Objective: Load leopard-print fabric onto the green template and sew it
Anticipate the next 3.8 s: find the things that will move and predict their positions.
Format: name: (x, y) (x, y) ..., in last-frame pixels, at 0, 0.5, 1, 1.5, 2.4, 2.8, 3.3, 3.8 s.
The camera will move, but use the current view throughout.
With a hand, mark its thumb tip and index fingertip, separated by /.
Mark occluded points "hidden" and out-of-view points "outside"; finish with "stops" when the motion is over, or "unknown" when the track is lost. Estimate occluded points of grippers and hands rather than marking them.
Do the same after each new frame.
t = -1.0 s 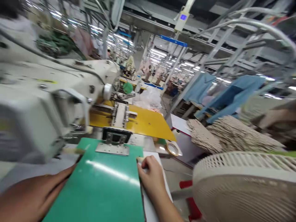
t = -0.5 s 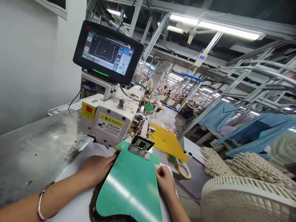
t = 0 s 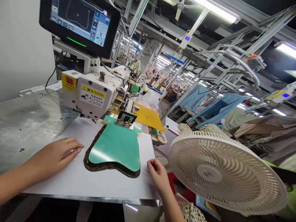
left hand: (80, 149)/(85, 149) (80, 175)/(90, 165) (77, 176)/(87, 165) (74, 174)/(80, 168) (75, 175)/(83, 163) (72, 174)/(80, 169) (72, 174)/(79, 171) (71, 176)/(78, 171)
right hand: (148, 160)/(148, 165) (141, 178)/(137, 171) (144, 178)/(140, 171) (149, 177)/(146, 173) (145, 176)/(141, 174) (153, 180)/(148, 185) (152, 182)/(148, 188) (152, 184)/(148, 190)

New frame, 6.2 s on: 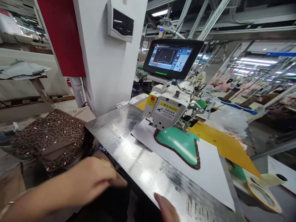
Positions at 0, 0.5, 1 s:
leopard-print fabric piece: hidden (153, 221) (162, 194)
left hand: (107, 180)/(120, 185) (131, 193)/(136, 195) (153, 163)/(152, 158)

